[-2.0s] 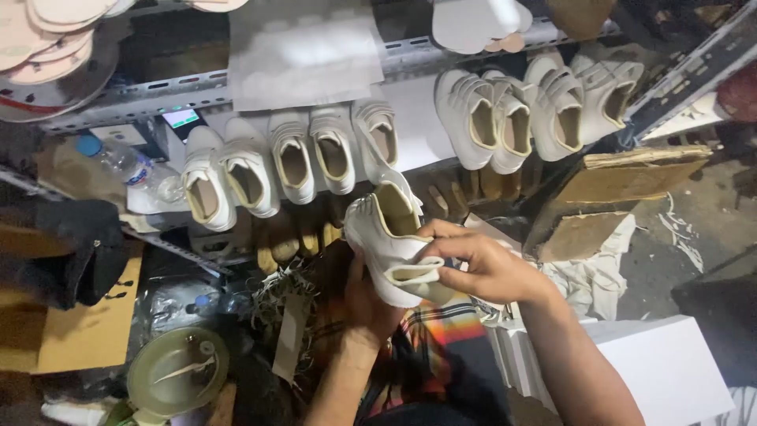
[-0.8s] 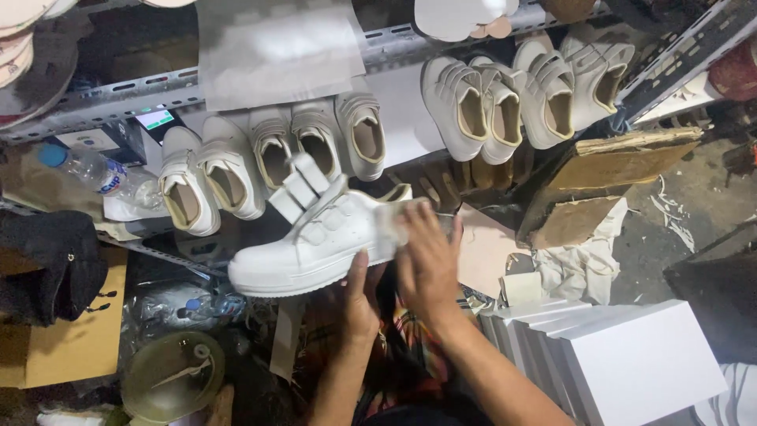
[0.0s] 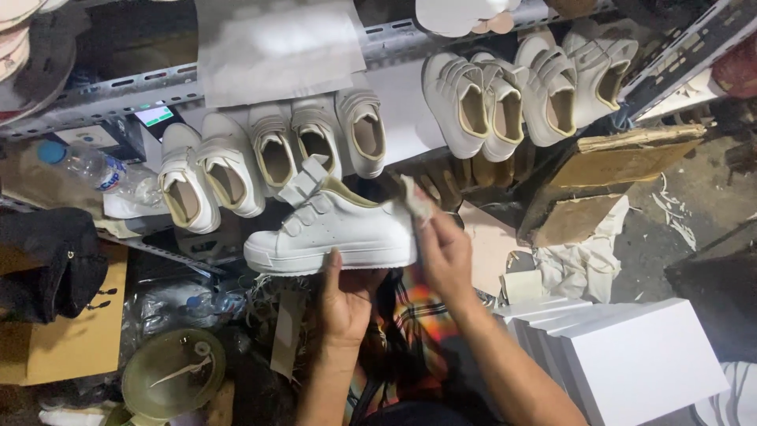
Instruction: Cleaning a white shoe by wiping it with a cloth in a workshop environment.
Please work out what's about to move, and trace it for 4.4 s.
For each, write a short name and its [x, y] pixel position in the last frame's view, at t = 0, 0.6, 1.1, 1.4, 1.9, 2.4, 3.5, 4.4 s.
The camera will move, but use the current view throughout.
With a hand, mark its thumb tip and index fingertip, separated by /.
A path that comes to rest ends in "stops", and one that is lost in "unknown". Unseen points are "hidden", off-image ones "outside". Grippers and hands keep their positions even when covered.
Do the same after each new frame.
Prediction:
white velcro-strap sneaker: [334, 234] [311, 236] [312, 240] [312, 236] [311, 239] [309, 243] stops
small folded beige cloth: [415, 200] [383, 243] [384, 235] [412, 216] [379, 226] [387, 221] [337, 247] [324, 262]
left hand: [333, 244]/[338, 242] [338, 242]/[339, 237] [357, 240]/[363, 236] [336, 238]/[343, 231] [350, 226]/[360, 229] [359, 244]/[356, 249] [330, 275]/[320, 278] [327, 277]/[319, 281]
right hand: [418, 220]/[409, 198] [394, 265]/[381, 242] [401, 254]/[389, 230] [423, 230]/[416, 235] [391, 243]/[381, 219] [399, 238]/[387, 212] [359, 268]/[341, 245] [340, 289]/[322, 262]

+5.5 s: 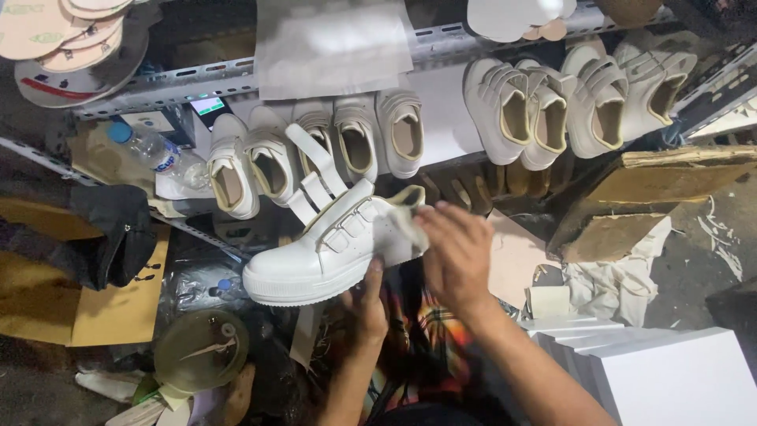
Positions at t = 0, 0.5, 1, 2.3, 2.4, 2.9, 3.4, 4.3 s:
white velcro-strap sneaker: [331, 248] [330, 247] [328, 246] [335, 225] [336, 227] [333, 237] [376, 255] [372, 284]
small folded beige cloth: [399, 231] [392, 216] [380, 222] [398, 251] [422, 265] [404, 313] [448, 283] [500, 238]
left hand: [385, 251]/[344, 237] [399, 261]/[384, 250] [386, 258]/[388, 251] [325, 241]/[347, 239] [319, 237]/[341, 229] [302, 242]/[346, 223] [349, 244]/[373, 230] [347, 267]/[360, 284]
right hand: [427, 235]/[413, 221] [394, 231]/[380, 216] [405, 221]/[389, 204] [424, 271]/[400, 254] [444, 276]/[419, 259] [427, 315]/[403, 298] [468, 295]/[453, 272] [522, 238]/[509, 218]

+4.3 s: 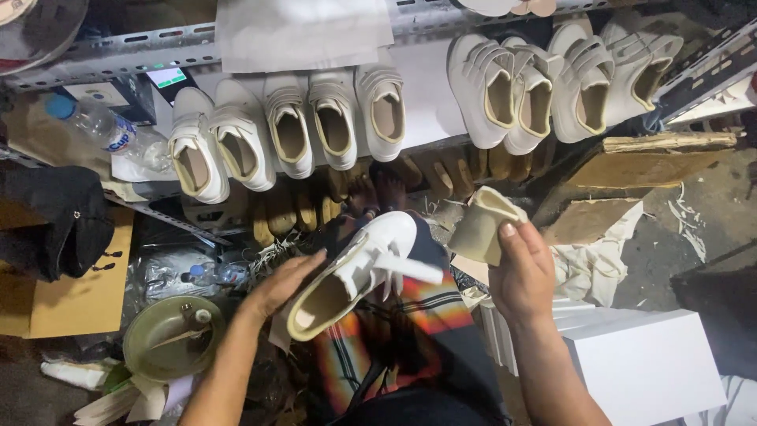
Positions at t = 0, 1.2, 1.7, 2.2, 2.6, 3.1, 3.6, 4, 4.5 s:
white velcro-strap sneaker: [352, 272] [352, 268] [376, 271] [376, 276] [374, 268] [374, 253] [370, 259] [374, 262] [385, 265]
small folded beige cloth: [485, 226] [378, 236] [444, 220] [388, 252] [399, 265] [432, 237] [411, 315] [428, 344] [417, 400]
left hand: [326, 255]/[340, 272] [338, 246]/[349, 232] [358, 239]/[402, 259] [350, 232]/[406, 254] [347, 211]/[410, 243] [324, 246]/[348, 246] [340, 307]/[370, 315] [362, 287]/[393, 290] [381, 297]/[422, 288]
right hand: [507, 227]/[495, 205] [386, 222]/[374, 225] [456, 224]/[449, 233] [402, 270]/[394, 267] [402, 282]/[400, 283] [438, 240]/[429, 237] [424, 315]/[411, 314] [440, 337]/[435, 345] [432, 388]/[420, 396]

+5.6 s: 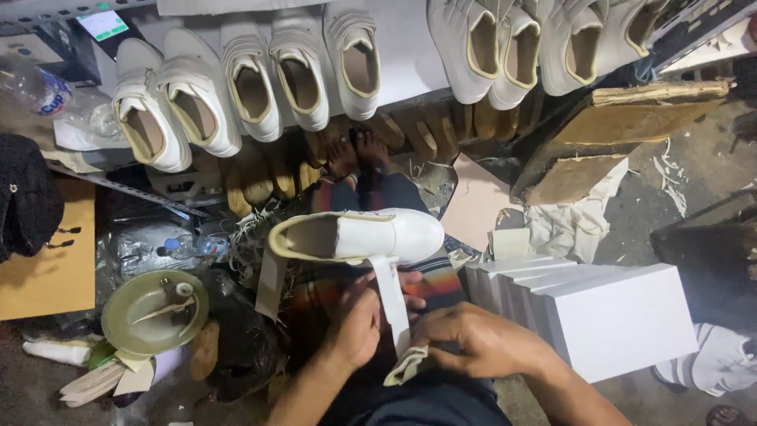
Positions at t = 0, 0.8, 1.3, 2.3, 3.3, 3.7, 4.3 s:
white velcro-strap sneaker: [357, 237] [360, 207] stops
small folded beige cloth: [407, 366] [458, 338] [424, 262] [362, 286] [355, 298] [353, 303] [360, 288]
left hand: [389, 290]/[402, 271] [363, 250]/[374, 254] [364, 278]/[379, 266] [353, 298]/[375, 278] [349, 310]/[369, 282] [344, 301]/[368, 268] [352, 313]/[369, 298]
right hand: [421, 350]/[411, 359] [476, 330]/[450, 332] [438, 273]/[432, 253] [371, 293]/[367, 279] [369, 304]/[356, 294] [370, 317]/[353, 308] [380, 292]/[363, 282]

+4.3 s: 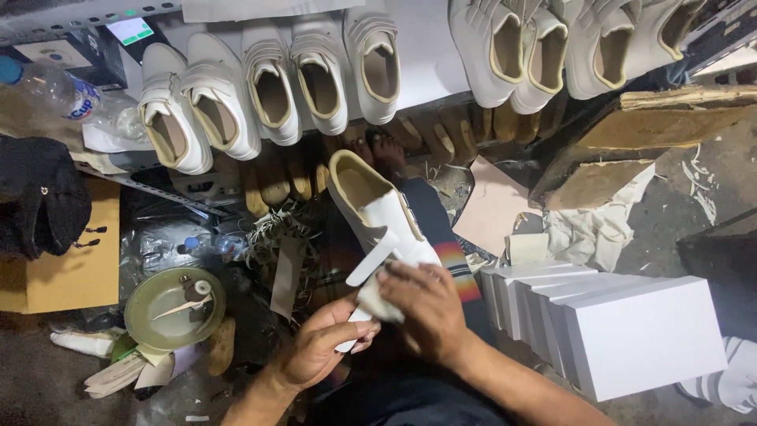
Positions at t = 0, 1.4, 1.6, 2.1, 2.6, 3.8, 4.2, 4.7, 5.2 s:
small folded beige cloth: [378, 298] [371, 298] [380, 287] [378, 283] [416, 274] [386, 283] [369, 300] [356, 317] [349, 346]
left hand: [370, 323]/[388, 308] [367, 302]/[384, 299] [365, 303]/[373, 312] [365, 301]/[380, 298] [370, 309]/[381, 307] [361, 290]/[384, 292] [326, 290]/[380, 269] [327, 292]/[374, 263] [327, 298]/[380, 268]
right hand: [399, 303]/[382, 293] [390, 303]/[374, 294] [388, 299]/[382, 283] [397, 287]/[385, 277] [434, 285]/[420, 269] [395, 304]/[382, 278] [381, 321]/[368, 291] [359, 342]/[358, 312] [360, 368]/[348, 340]

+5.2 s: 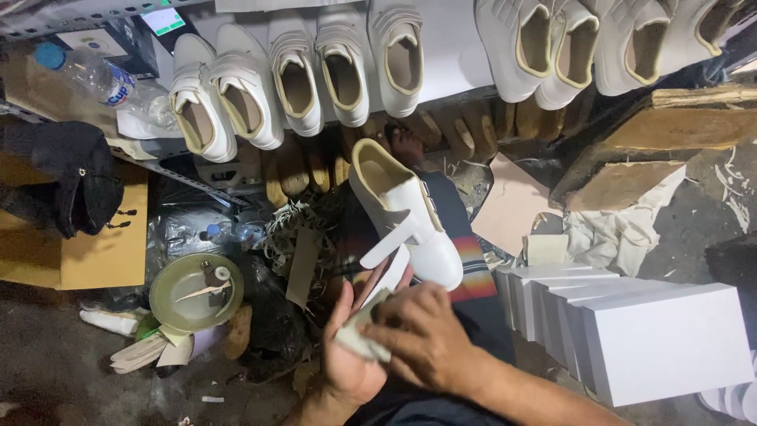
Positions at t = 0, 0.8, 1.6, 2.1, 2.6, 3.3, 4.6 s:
small folded beige cloth: [364, 333] [379, 299] [372, 319] [394, 274] [375, 310] [393, 287] [464, 246]
left hand: [345, 284]/[397, 258] [359, 329]/[388, 278] [366, 328]/[386, 266] [368, 330]/[381, 273] [362, 332]/[385, 284] [363, 333]/[386, 275] [384, 263]/[380, 238]
right hand: [375, 355]/[363, 327] [390, 313]/[379, 289] [389, 333]/[370, 314] [409, 289]/[400, 260] [388, 327]/[377, 306] [403, 297]/[395, 276] [474, 241]/[457, 230]

